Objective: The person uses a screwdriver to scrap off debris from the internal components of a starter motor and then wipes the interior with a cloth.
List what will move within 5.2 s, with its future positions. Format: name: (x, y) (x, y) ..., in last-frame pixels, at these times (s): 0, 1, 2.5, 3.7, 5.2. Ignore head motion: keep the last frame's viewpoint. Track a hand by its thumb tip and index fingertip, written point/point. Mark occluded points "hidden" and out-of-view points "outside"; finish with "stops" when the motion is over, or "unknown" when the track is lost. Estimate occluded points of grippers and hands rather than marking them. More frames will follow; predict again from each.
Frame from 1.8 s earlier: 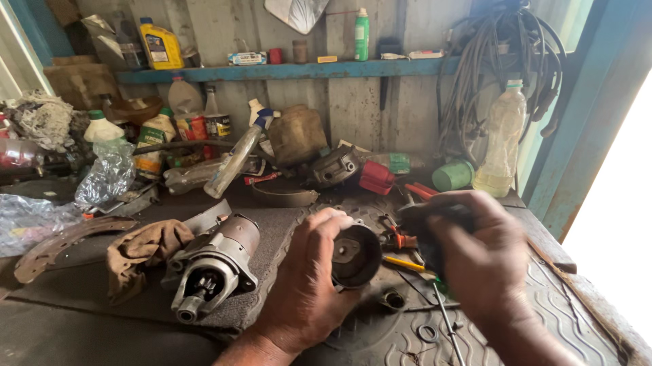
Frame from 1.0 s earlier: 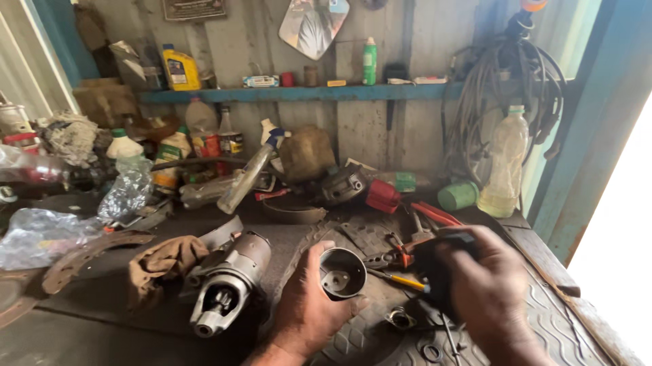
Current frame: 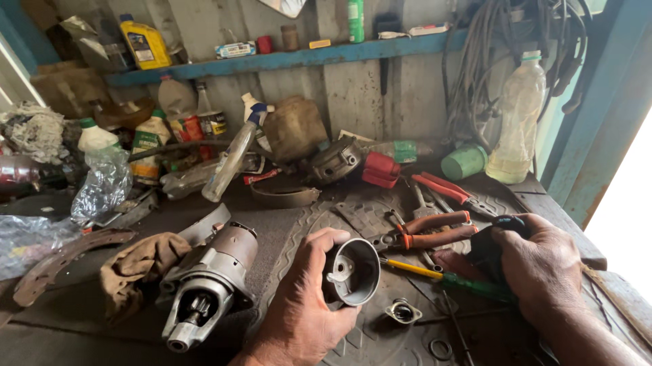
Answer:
round metal starter motor end cap: (351, 271) (357, 271) (320, 267) (321, 269) (323, 277)
dark blue cloth: (493, 247) (494, 247) (489, 244) (510, 238) (534, 306)
green-handled screwdriver with yellow shaft: (445, 278) (445, 278) (445, 278) (445, 278) (451, 228)
left hand: (360, 295)/(344, 233) (346, 318)/(356, 239) (276, 228)/(335, 244) (285, 225)/(342, 260) (291, 228)/(345, 269)
right hand: (498, 233)/(506, 223) (498, 231)/(503, 230) (492, 232)/(497, 229) (518, 212)/(516, 206) (475, 219)/(440, 199)

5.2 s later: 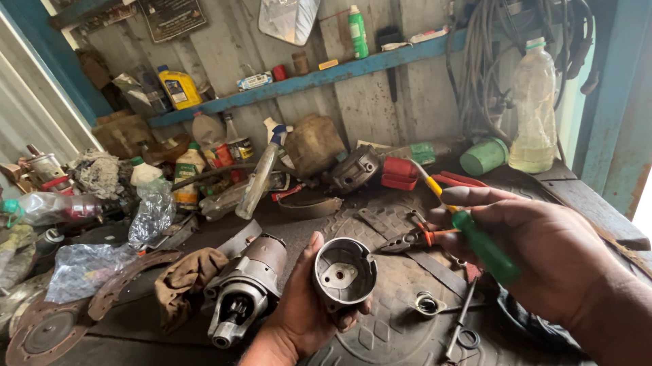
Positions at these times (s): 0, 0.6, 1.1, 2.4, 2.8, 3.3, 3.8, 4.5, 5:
green-handled screwdriver with yellow shaft: (461, 219) (535, 188) (423, 285) (424, 279) (430, 281) (433, 302) (426, 303) (429, 284) (434, 277)
right hand: (481, 207)/(448, 192) (510, 165)/(480, 176) (380, 289)/(377, 267) (373, 284)/(367, 268) (378, 285)/(374, 268) (376, 303)/(371, 283) (363, 294)/(359, 280) (379, 287)/(371, 274) (382, 277)/(384, 263)

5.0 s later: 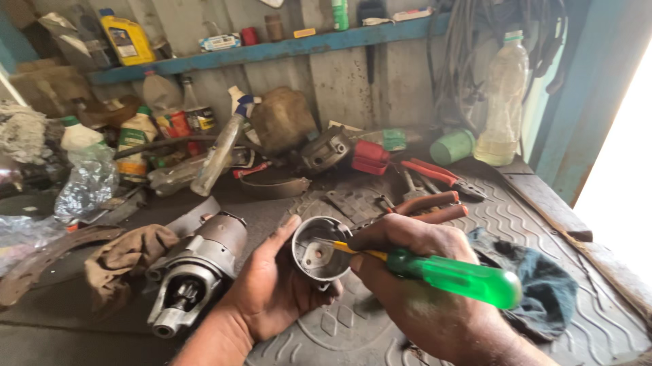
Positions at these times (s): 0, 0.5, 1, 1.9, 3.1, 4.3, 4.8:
green-handled screwdriver with yellow shaft: (410, 264) (414, 263) (414, 267) (394, 293) (385, 290) (394, 269) (391, 277)
left hand: (289, 217)/(336, 239) (291, 223)/(341, 241) (293, 219)/(342, 239) (288, 223)/(330, 234) (286, 221)/(319, 228) (285, 223)/(321, 231) (285, 225)/(327, 234)
right hand: (359, 263)/(361, 248) (364, 262)/(363, 245) (366, 271)/(366, 254) (343, 298)/(347, 284) (329, 287)/(337, 271) (347, 269)/(352, 255) (340, 279)/(345, 261)

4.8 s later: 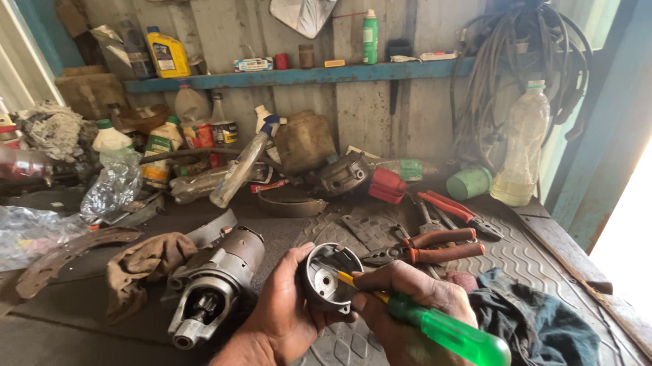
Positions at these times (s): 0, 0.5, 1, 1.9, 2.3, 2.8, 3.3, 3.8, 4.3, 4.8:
green-handled screwdriver with yellow shaft: (407, 309) (411, 308) (401, 320) (415, 311) (428, 289) (429, 285) (422, 293) (420, 288) (421, 286) (417, 293)
left hand: (303, 246)/(343, 258) (306, 244)/(348, 260) (305, 238)/(343, 259) (308, 245)/(347, 261) (311, 247)/(351, 266) (305, 237)/(352, 279) (309, 238)/(353, 272) stops
right hand: (356, 306)/(362, 288) (362, 303)/(369, 283) (348, 315)/(351, 294) (371, 299)/(369, 279) (381, 281)/(379, 271) (380, 276)/(383, 268) (362, 288)/(369, 281) (365, 285)/(368, 281) (367, 283)/(370, 278) (364, 286)/(368, 283)

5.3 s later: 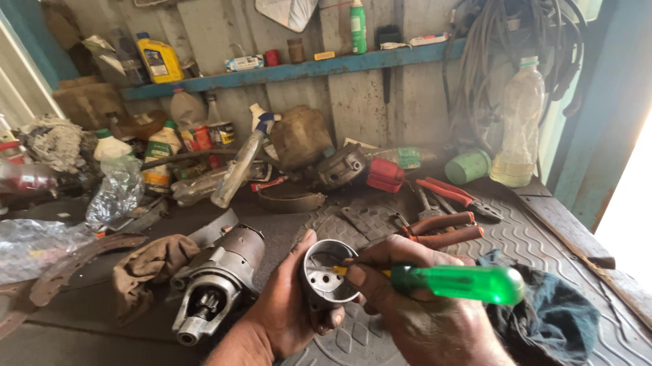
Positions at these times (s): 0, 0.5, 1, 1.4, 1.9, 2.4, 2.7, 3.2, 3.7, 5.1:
green-handled screwdriver with yellow shaft: (411, 278) (407, 286) (406, 289) (404, 297) (403, 302) (405, 297) (405, 298) (416, 279) (422, 278) (411, 286)
right hand: (357, 276)/(360, 271) (351, 285)/(352, 270) (354, 290)/(348, 266) (349, 301)/(345, 284) (357, 307)/(348, 291) (356, 298)/(348, 284) (355, 302)/(346, 289) (372, 295)/(358, 272) (372, 283)/(363, 258) (363, 294)/(355, 272)

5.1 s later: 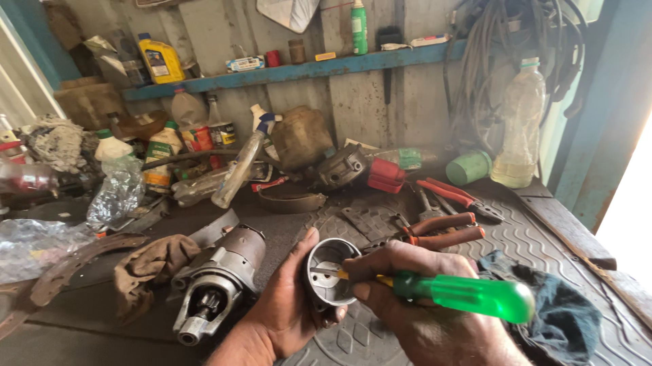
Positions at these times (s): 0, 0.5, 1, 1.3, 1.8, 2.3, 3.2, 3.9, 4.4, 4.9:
round metal starter motor end cap: (333, 272) (332, 271) (328, 263) (330, 260) (325, 262) (333, 271) stops
green-handled screwdriver with yellow shaft: (412, 286) (412, 296) (416, 292) (414, 293) (421, 287) (416, 296) (414, 290) (424, 296) (415, 302) (412, 299)
left hand: (306, 232)/(344, 258) (302, 235)/(343, 250) (298, 233)/(341, 248) (297, 235)/(334, 248) (290, 224)/(343, 253) (306, 232)/(349, 263) (308, 234)/(351, 267) (309, 232)/(350, 262) (308, 237)/(354, 257) (304, 238)/(349, 256)
right hand: (364, 293)/(355, 271) (357, 307)/(350, 292) (367, 293)/(358, 272) (366, 298)/(360, 271) (370, 292)/(370, 273) (363, 296)/(360, 273) (361, 297)/(359, 278) (366, 310)/(361, 291) (352, 311)/(350, 292) (353, 308)/(353, 287)

